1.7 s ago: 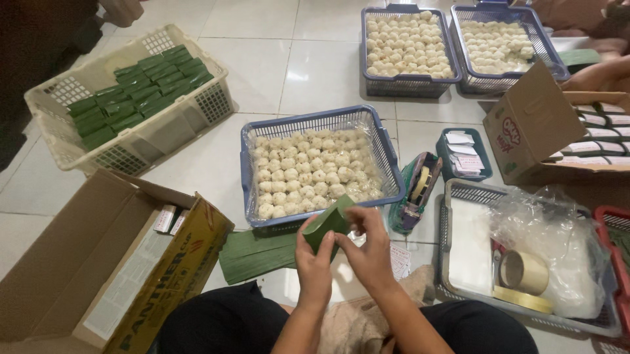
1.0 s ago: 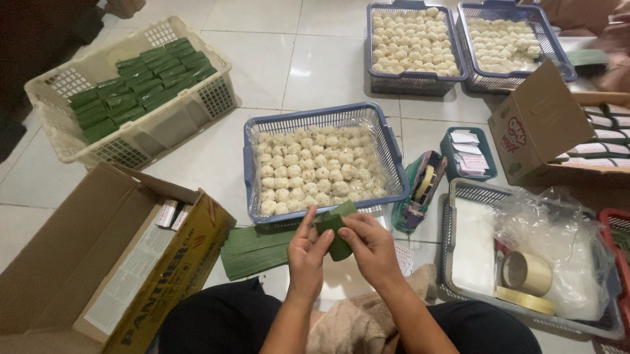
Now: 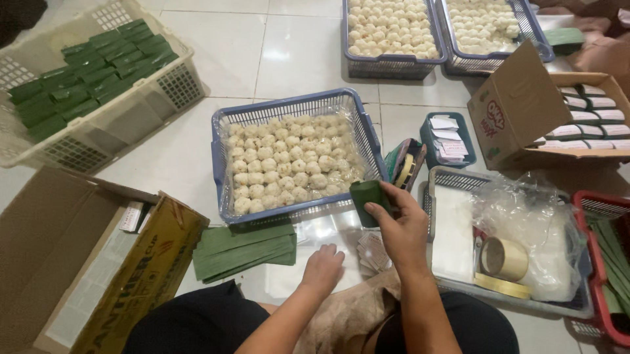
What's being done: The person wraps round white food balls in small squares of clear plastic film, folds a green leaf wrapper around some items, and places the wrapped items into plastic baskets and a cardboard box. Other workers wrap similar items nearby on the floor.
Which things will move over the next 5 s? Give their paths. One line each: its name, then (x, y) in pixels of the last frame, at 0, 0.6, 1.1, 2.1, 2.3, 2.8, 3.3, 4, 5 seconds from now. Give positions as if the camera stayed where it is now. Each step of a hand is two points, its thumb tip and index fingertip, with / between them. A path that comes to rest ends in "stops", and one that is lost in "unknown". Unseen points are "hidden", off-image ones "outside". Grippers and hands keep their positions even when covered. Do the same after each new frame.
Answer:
green leaf-wrapped packet: (370, 202) (326, 223) (305, 235) (289, 239) (292, 240) (293, 238) (293, 237) (289, 235) (295, 238)
small clear plastic wrapper: (317, 236) (294, 221) (304, 233) (290, 238) (294, 238) (296, 236) (296, 236) (290, 235) hidden
white paper label with red print: hidden hidden hidden hidden hidden (371, 243) (352, 232) (321, 278) (300, 237)
left hand: (342, 269)/(339, 262) (287, 232)/(287, 230) (299, 236)/(297, 220) (287, 228)/(286, 219) (296, 233)/(292, 218) (299, 230)/(291, 214) (300, 229)/(289, 216) (295, 225)/(283, 210) (301, 231)/(291, 210)
right hand: (369, 205)/(378, 184) (329, 221)/(331, 209) (313, 232)/(317, 221) (387, 235)/(389, 233) (382, 235)/(385, 231) (378, 234)/(381, 227) (360, 231)/(362, 228) (326, 268)/(324, 264) (310, 239)/(311, 232)

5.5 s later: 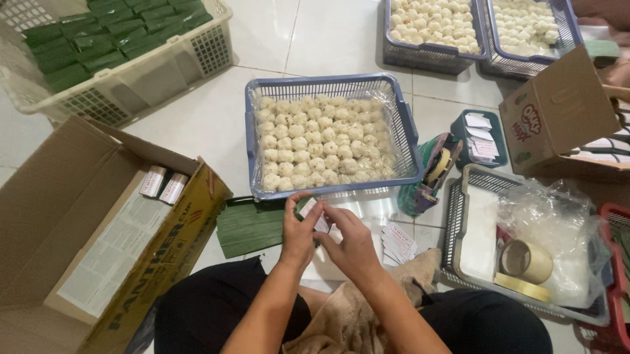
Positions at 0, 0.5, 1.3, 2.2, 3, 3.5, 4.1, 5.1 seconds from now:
green leaf-wrapped packet: (313, 214) (316, 216) (312, 218) (338, 222) (312, 243) (112, 156) (131, 171) (135, 180)
white paper label with red print: (315, 214) hidden hidden (336, 216) (314, 239) (113, 154) (132, 170) (135, 180)
left hand: (319, 206)/(310, 195) (331, 210)/(333, 204) (319, 205)/(321, 202) (333, 242)/(336, 234) (311, 272)/(300, 231) (132, 161)/(108, 154) (154, 175)/(134, 167) (322, 241)/(328, 240)
right hand: (319, 235)/(323, 207) (362, 209)/(364, 187) (429, 193)/(427, 192) (389, 217)/(382, 221) (331, 245)/(324, 216) (172, 278)/(134, 249) (195, 279)/(190, 276) (381, 246)/(380, 238)

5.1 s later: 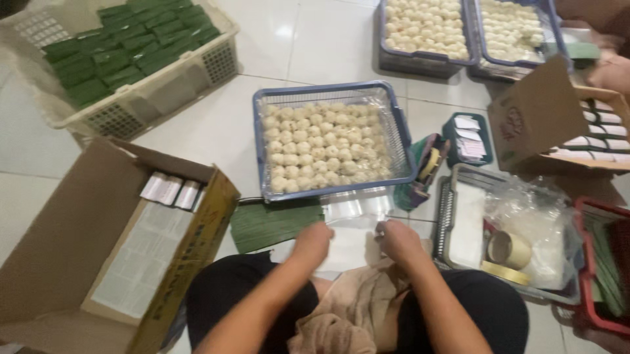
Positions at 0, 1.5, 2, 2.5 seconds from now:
square of clear plastic film: (348, 249) (352, 232) (301, 56) (348, 141)
left hand: (326, 237)/(332, 236) (338, 215)/(334, 212) (290, 80)/(283, 76) (345, 177)/(347, 175)
right hand: (380, 240)/(379, 233) (351, 226)/(355, 228) (371, 197)/(370, 192) (359, 209)/(361, 203)

